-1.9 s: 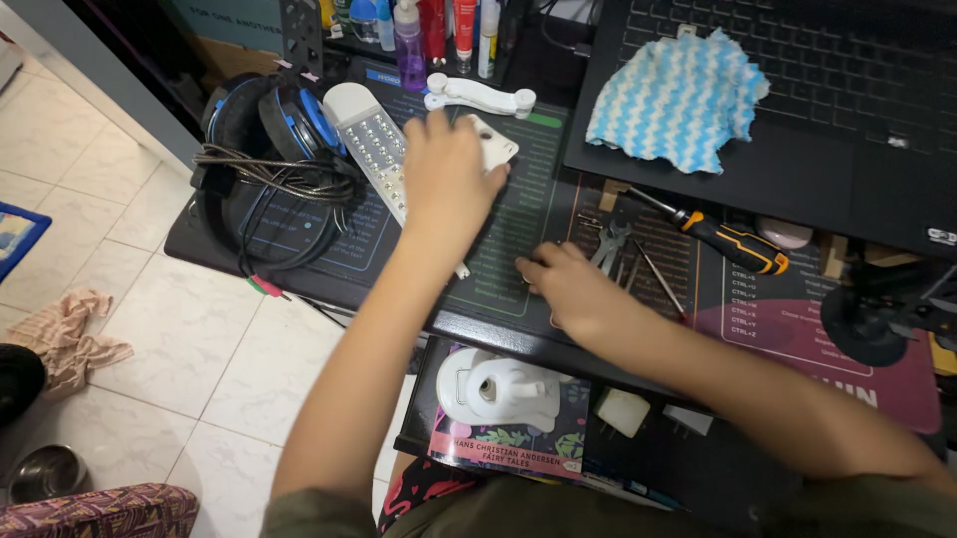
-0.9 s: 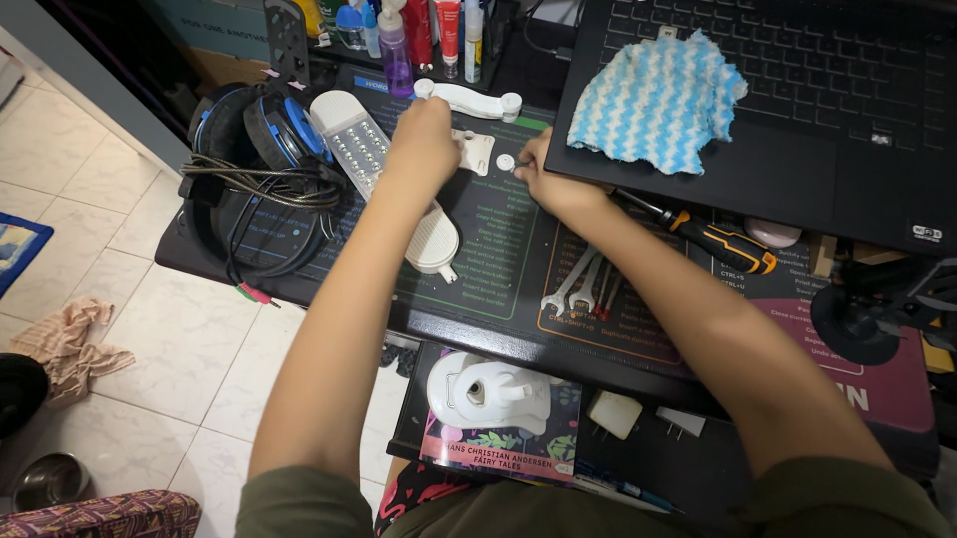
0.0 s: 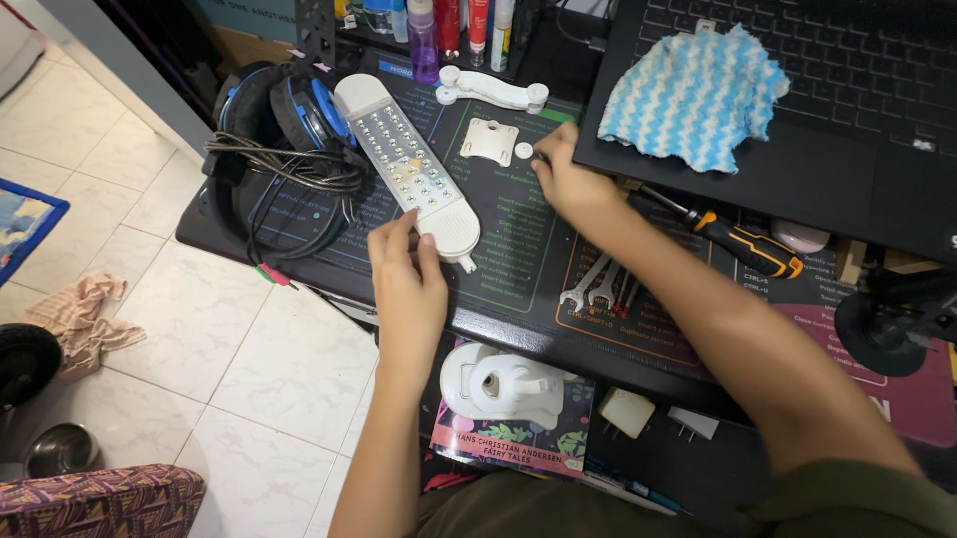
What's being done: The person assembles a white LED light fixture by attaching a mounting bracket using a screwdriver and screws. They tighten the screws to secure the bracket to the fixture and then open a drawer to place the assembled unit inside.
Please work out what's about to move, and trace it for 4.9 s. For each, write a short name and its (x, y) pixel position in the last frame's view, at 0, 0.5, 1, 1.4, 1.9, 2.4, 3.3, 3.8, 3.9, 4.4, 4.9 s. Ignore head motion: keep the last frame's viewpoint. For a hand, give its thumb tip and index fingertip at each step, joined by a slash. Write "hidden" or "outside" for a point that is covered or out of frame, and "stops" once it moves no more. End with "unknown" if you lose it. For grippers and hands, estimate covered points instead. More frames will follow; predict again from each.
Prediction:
white LED light fixture: (407, 167) (408, 174) (430, 193) (448, 207) (458, 176) (441, 176) (443, 170) (459, 170) (462, 164) (450, 178) (464, 169)
left hand: (426, 236)/(414, 212) (420, 247)/(414, 212) (444, 229)/(429, 212) (473, 224)/(455, 215) (503, 216)/(439, 197) (471, 201)/(452, 178) (480, 217)/(454, 171) stops
right hand: (532, 163)/(537, 153) (431, 255)/(451, 167) (485, 218)/(473, 197) (518, 237)/(507, 225) (515, 271)/(513, 199) (524, 270)/(511, 204) (522, 319)/(518, 299) (514, 340)/(521, 303) (514, 339)/(519, 301) (513, 343)/(523, 298) (632, 250)/(632, 243)

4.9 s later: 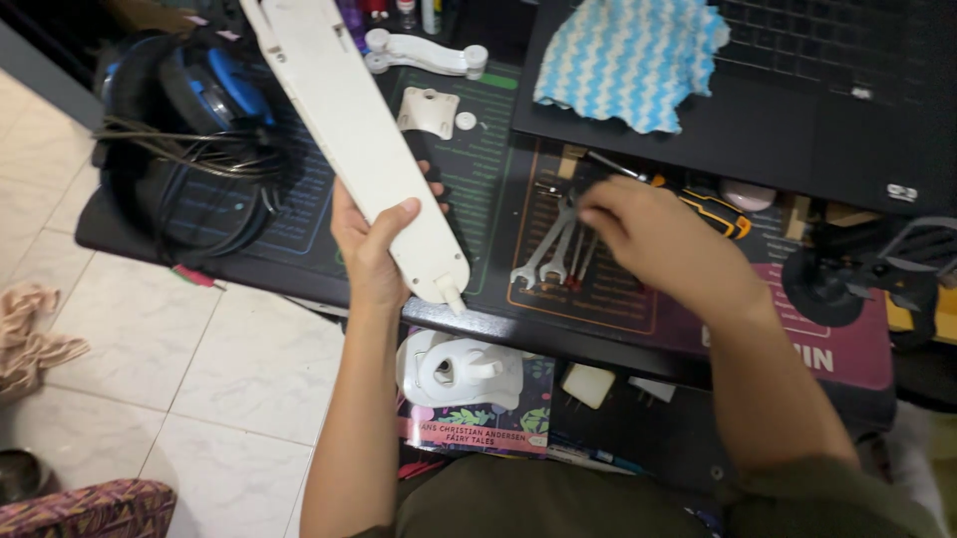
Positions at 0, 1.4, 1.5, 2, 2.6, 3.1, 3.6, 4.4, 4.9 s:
white LED light fixture: (363, 142) (371, 151) (370, 150) (372, 146) (382, 130) (375, 140) (366, 137) (376, 127) (387, 137)
thin precision screwdriver with red cap: hidden (483, 264) (481, 264) (485, 258) (473, 245) (466, 244) (462, 244) (519, 230) (560, 246)
left hand: (412, 201)/(384, 153) (416, 207)/(391, 155) (416, 207)/(389, 155) (421, 191)/(387, 156) (426, 191)/(372, 144) (410, 179)/(366, 144) (409, 186)/(366, 147) (409, 176)/(379, 140) (407, 188)/(395, 150)
right hand: (582, 217)/(583, 210) (505, 283)/(517, 272) (507, 298)/(514, 286) (497, 275)/(526, 271) (485, 245)/(498, 265) (481, 251)/(508, 259) (480, 237)/(487, 261) (537, 236)/(533, 246) (566, 255)/(555, 252)

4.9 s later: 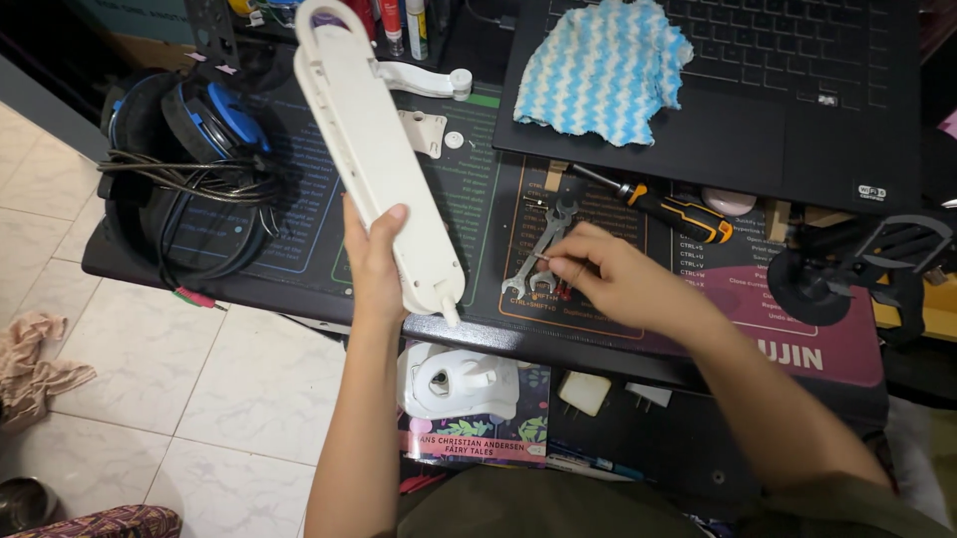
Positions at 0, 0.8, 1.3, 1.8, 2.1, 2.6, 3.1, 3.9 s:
white LED light fixture: (380, 161) (368, 165) (362, 166) (357, 175) (348, 170) (379, 155) (377, 162) (377, 166)
orange and black screwdriver: (671, 211) (636, 193) (635, 239) (565, 313) (547, 309) (541, 286) (519, 268) (503, 266)
thin precision screwdriver with red cap: (546, 259) (575, 262) stops
left hand: (399, 208)/(387, 173) (385, 211)/(384, 180) (377, 217)/(383, 180) (387, 230)/(369, 179) (387, 231)/(364, 179) (414, 211)/(368, 157) (402, 203)/(370, 161) (400, 203)/(372, 168)
right hand: (553, 267)/(544, 265) (633, 217)/(642, 183) (631, 263)/(648, 231) (562, 330)/(562, 305) (545, 321)/(545, 300) (518, 268)/(516, 283) (512, 256)/(502, 276) (510, 284)/(493, 259)

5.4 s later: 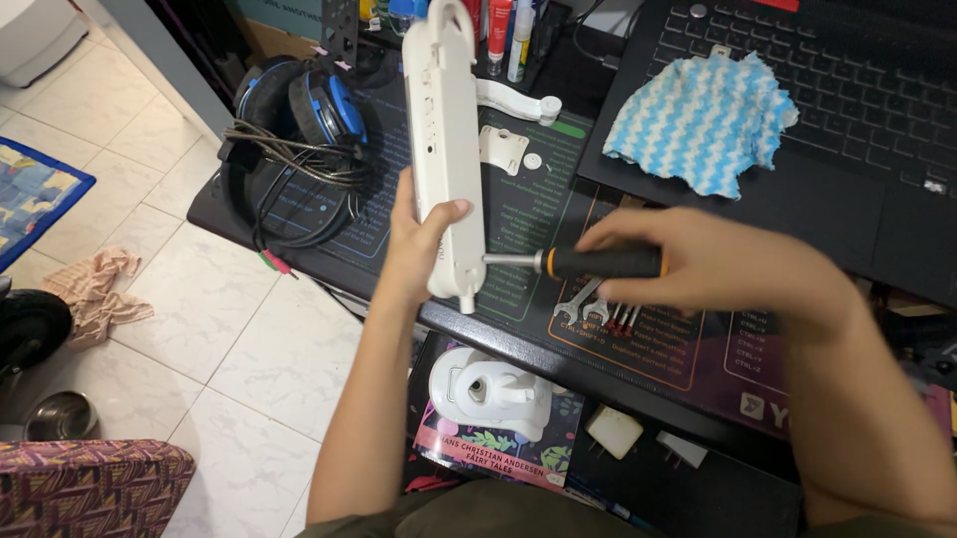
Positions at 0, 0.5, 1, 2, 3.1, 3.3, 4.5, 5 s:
white LED light fixture: (446, 155) (450, 155) (455, 165) (443, 206) stops
orange and black screwdriver: (591, 263) (578, 299) (564, 285) (554, 169) (520, 184) (519, 181) (526, 177) (526, 177)
left hand: (460, 208)/(442, 161) (463, 220)/(440, 157) (469, 221)/(446, 172) (451, 218)/(436, 227) (518, 252)/(504, 206) (520, 249)/(512, 215) (518, 248)/(509, 231) (523, 215)/(526, 163)
right hand: (597, 302)/(577, 249) (537, 282)/(556, 323) (541, 312)/(535, 271) (543, 179)/(545, 121) (551, 193)/(498, 128) (546, 195)/(498, 129) (518, 201)/(530, 128) (525, 209)/(512, 134)

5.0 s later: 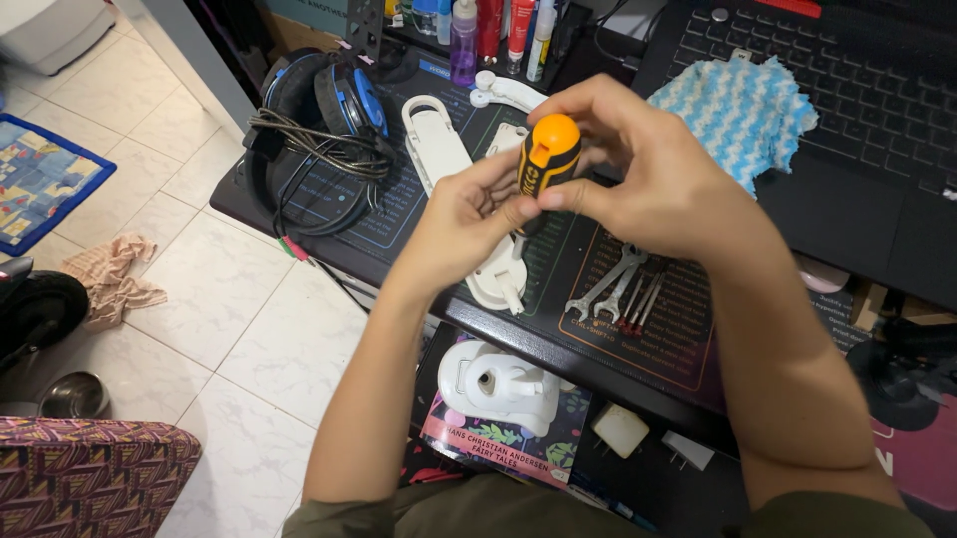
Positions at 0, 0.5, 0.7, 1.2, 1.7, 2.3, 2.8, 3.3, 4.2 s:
left hand: (539, 206)/(543, 154) (552, 212)/(527, 185) (546, 213)/(537, 154) (553, 206)/(518, 189) (553, 239)/(527, 182) (540, 241)/(520, 216) (542, 245)/(528, 215) (544, 244)/(535, 211) (557, 216)/(543, 165)
right hand: (543, 199)/(533, 123) (525, 210)/(522, 112) (535, 219)/(514, 117) (537, 210)/(510, 105) (535, 199)/(522, 109) (527, 199)/(523, 121) (544, 200)/(515, 122) (569, 187)/(526, 126) (553, 187)/(522, 120)

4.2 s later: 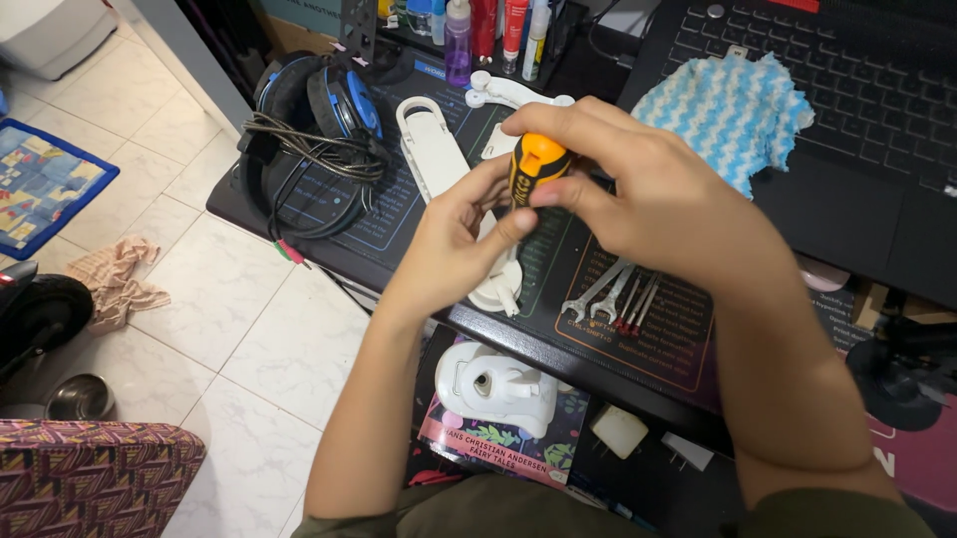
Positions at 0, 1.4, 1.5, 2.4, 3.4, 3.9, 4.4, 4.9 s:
left hand: (544, 219)/(531, 169) (534, 229)/(522, 169) (536, 227)/(524, 180) (540, 226)/(535, 158) (545, 218)/(535, 172) (539, 223)/(546, 178) (537, 225)/(525, 162) (558, 226)/(516, 193)
right hand: (538, 191)/(505, 125) (545, 205)/(491, 114) (532, 206)/(504, 81) (536, 178)/(533, 108) (543, 198)/(516, 99) (551, 191)/(508, 122) (542, 190)/(516, 106) (527, 204)/(534, 116)

